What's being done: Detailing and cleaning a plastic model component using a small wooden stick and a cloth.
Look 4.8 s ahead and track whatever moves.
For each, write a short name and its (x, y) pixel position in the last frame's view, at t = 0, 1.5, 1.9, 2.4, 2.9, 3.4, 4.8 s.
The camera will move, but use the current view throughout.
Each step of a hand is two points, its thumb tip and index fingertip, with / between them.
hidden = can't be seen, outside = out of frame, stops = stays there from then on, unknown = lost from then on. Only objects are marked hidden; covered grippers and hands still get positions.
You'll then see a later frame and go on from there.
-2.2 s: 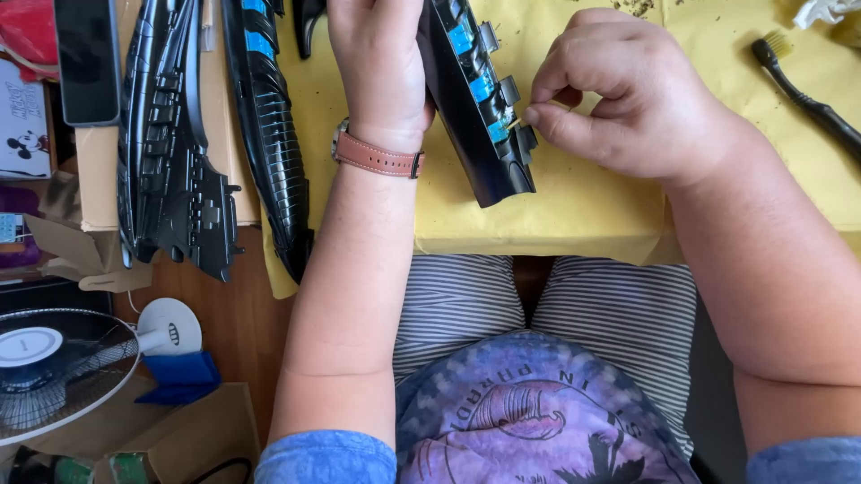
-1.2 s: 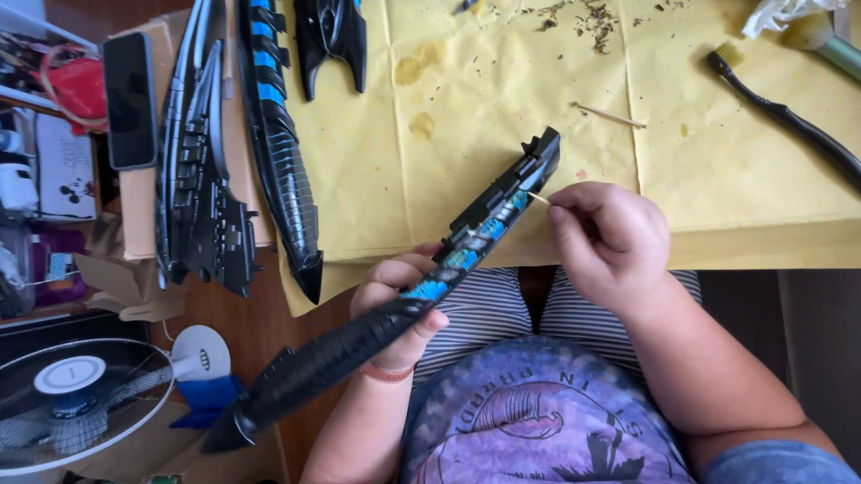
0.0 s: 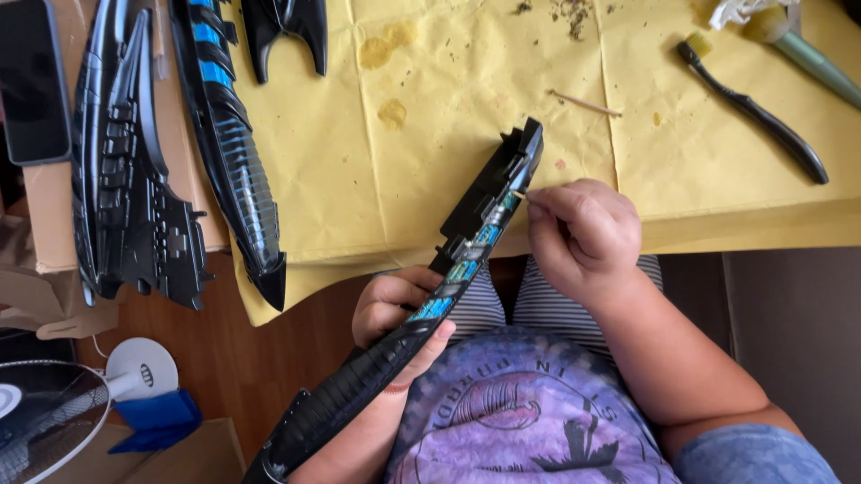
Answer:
long black plastic model part with blue stripes: (408, 333) (418, 341) (415, 340) (411, 338) (415, 340) (426, 346) (438, 347)
small wooden toothpick: (521, 195) (518, 215) (523, 202) (521, 205) (526, 206) (538, 208) (539, 211)
left hand: (454, 327)/(423, 328) (464, 330)/(432, 332) (460, 331)/(428, 333) (455, 333)/(422, 334) (462, 332)/(429, 333) (449, 352)/(445, 333) (443, 350)/(452, 338)
right hand: (535, 203)/(528, 204) (533, 214)/(525, 212) (536, 206)/(530, 202) (538, 209)/(529, 210) (538, 210)/(533, 207) (554, 212)/(546, 207) (553, 213)/(549, 216)

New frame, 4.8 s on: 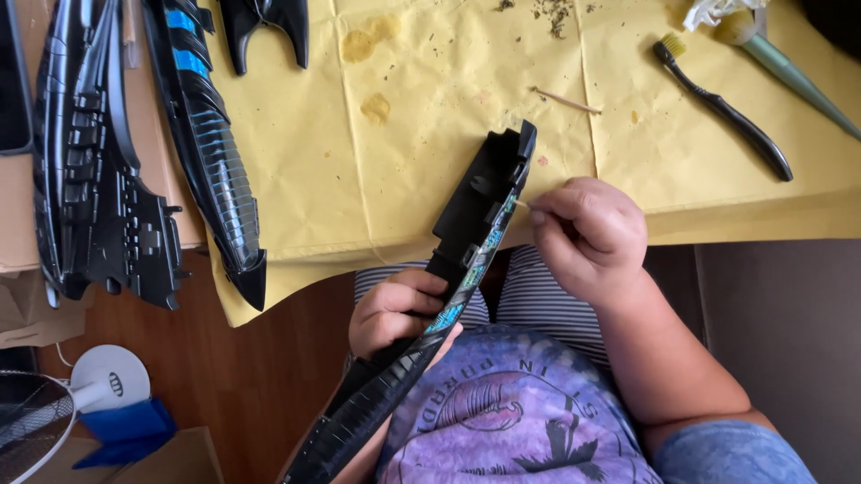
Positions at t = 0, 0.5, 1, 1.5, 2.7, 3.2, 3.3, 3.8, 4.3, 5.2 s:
long black plastic model part with blue stripes: (424, 339) (428, 338) (423, 336) (429, 340) (429, 343) (415, 333) (391, 325) (428, 353) (434, 352) (439, 357)
small wooden toothpick: (523, 203) (526, 206) (520, 202) (538, 211) (513, 234) (518, 243) (528, 223) (503, 268) stops
left hand: (429, 341)/(438, 329) (431, 345)/(439, 331) (438, 347)/(441, 328) (437, 350)/(442, 335) (440, 349)/(446, 332) (456, 326)/(426, 322) (439, 317)/(411, 317) (463, 367)/(445, 340) (452, 345)/(457, 332) (451, 343)/(460, 333)
right hand: (537, 205)/(533, 208) (538, 207)/(532, 210) (533, 212)/(529, 211) (547, 218)/(544, 218) (524, 241)/(522, 241) (526, 240)/(523, 239) (541, 227)/(535, 223) (518, 267)/(514, 271) (516, 273)/(513, 280) (519, 271)/(517, 273)

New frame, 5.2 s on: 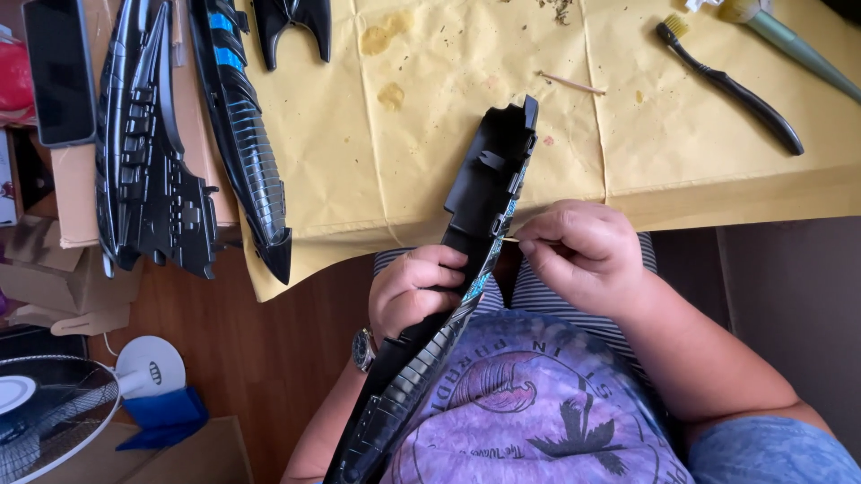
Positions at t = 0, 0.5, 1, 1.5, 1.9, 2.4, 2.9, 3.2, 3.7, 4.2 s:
long black plastic model part with blue stripes: (447, 316) (447, 313) (454, 304) (460, 272) (461, 270) (460, 271) (459, 268) (453, 267) (330, 193) (279, 80)
small wooden toothpick: (511, 239) (512, 237) (528, 212) (509, 212) (507, 211) (506, 210) (506, 208) (508, 205) hidden hidden
left hand: (458, 303)/(467, 295) (462, 301)/(468, 296) (463, 292)/(468, 290) (466, 261)/(473, 260) (468, 258)/(473, 259) (469, 261)/(474, 260) (468, 261)/(474, 260) (467, 259)/(472, 255) (394, 183)/(354, 164) (332, 105)/(288, 43)
right hand: (523, 238)/(522, 239) (521, 239)/(521, 240) (535, 217)/(533, 215) (526, 208)/(524, 211) (519, 204)/(519, 210) (518, 204)/(519, 211) (517, 203)/(517, 210) (522, 201)/(521, 207) (591, 144)/(586, 143) (619, 113)/(620, 107)

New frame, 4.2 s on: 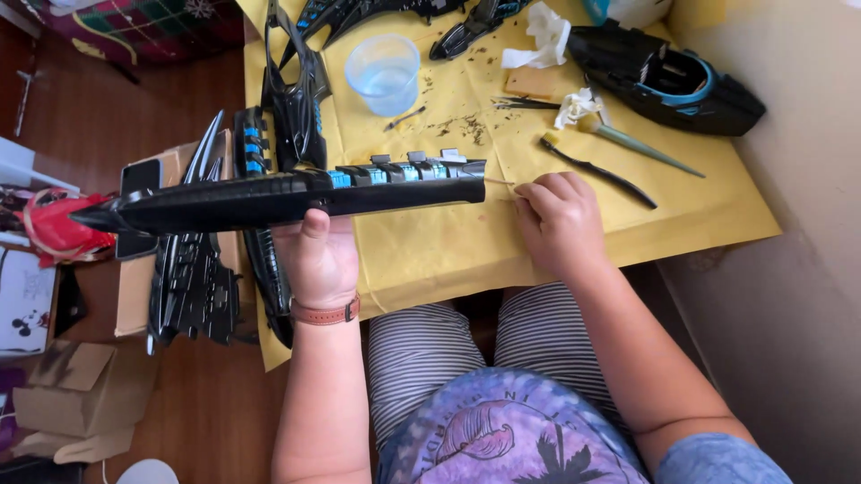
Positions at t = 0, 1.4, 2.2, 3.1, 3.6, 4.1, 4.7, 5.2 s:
long black plastic model part with blue stripes: (289, 196) (294, 21) (253, 43) (206, 63) (203, 89) (201, 78) (183, 103) (191, 110)
white tissue cloth: (540, 38) (389, 59) (405, 106) (432, 143) (412, 163) (421, 196) (465, 164) (463, 187)
left hand: (321, 207)/(296, 176) (354, 55)/(325, 32) (345, 80)/(306, 95) (306, 88)/(267, 88) (275, 92)/(246, 95) (270, 89)/(252, 90) (241, 97)/(229, 103) (235, 106)/(221, 102)
right hand: (521, 198)/(519, 194) (405, 84)/(407, 84) (410, 135)/(407, 143) (428, 160)/(430, 172) (426, 172)/(429, 181) (440, 175)/(435, 169) (461, 186)/(458, 187) (464, 197)/(463, 194)

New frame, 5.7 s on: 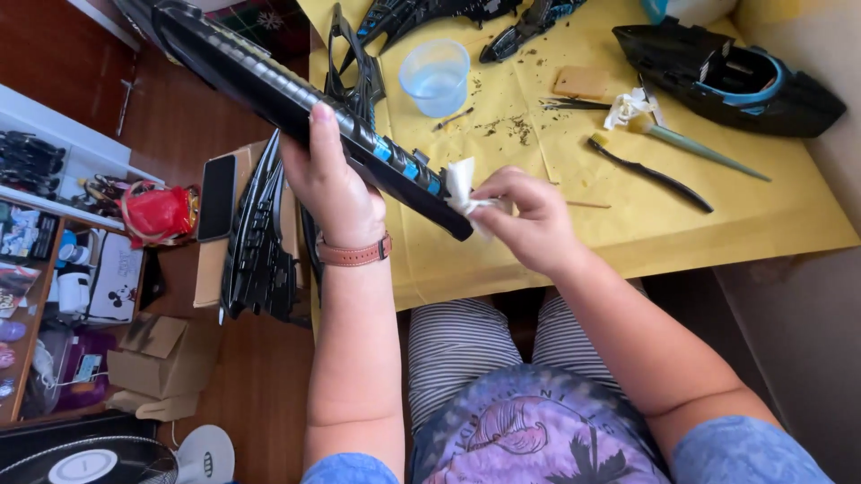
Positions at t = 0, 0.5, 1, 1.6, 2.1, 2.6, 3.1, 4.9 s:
long black plastic model part with blue stripes: (289, 105) (314, 109) (325, 112) (322, 120) (316, 115) (349, 137) (391, 153) (395, 213)
white tissue cloth: (464, 188) (473, 193) (519, 159) (484, 197) (479, 186) (542, 147) (432, 193) (582, 152)
left hand: (318, 104)/(311, 106) (344, 112)/(335, 111) (341, 121)/(334, 102) (341, 114)/(336, 111) (346, 122)/(338, 116) (334, 137)/(362, 140) (351, 137)/(389, 140) (375, 216)/(419, 179)
right hand: (476, 206)/(480, 196) (475, 206)/(484, 207) (514, 174)/(520, 177) (486, 206)/(495, 201) (482, 201)/(486, 199) (546, 169)/(551, 160) (475, 202)/(452, 211) unknown

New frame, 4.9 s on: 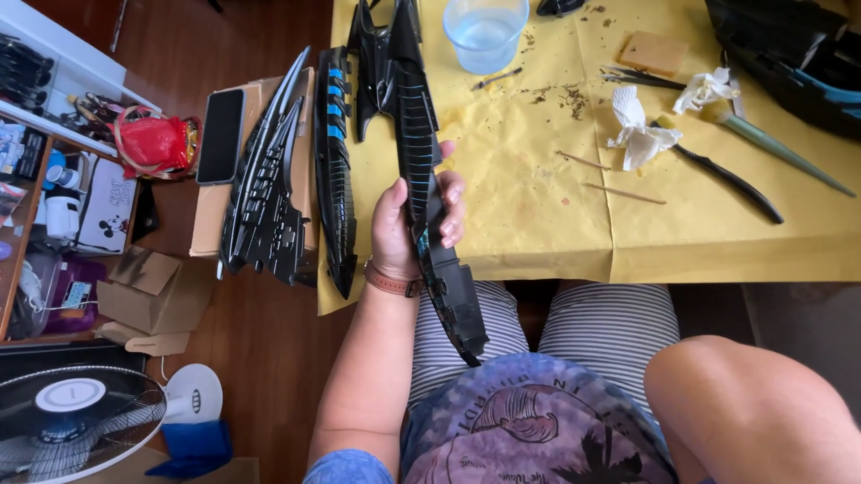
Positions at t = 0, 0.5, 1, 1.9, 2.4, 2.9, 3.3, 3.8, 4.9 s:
long black plastic model part with blue stripes: (421, 181) (364, 202) (343, 302) (430, 210) (416, 101) (416, 62) stops
small black-tipped swab: (496, 78) (496, 78) (496, 78) (496, 78) (496, 78) (494, 77) (498, 84) outside outside
left hand: (399, 182)/(452, 145) (350, 215)/(384, 181) (404, 323)/(318, 282) (402, 216)/(459, 216) (410, 71)/(417, 44) (415, 37)/(411, 8) (406, 35)/(405, 8) (409, 37)/(409, 13) (413, 42)/(417, 23)

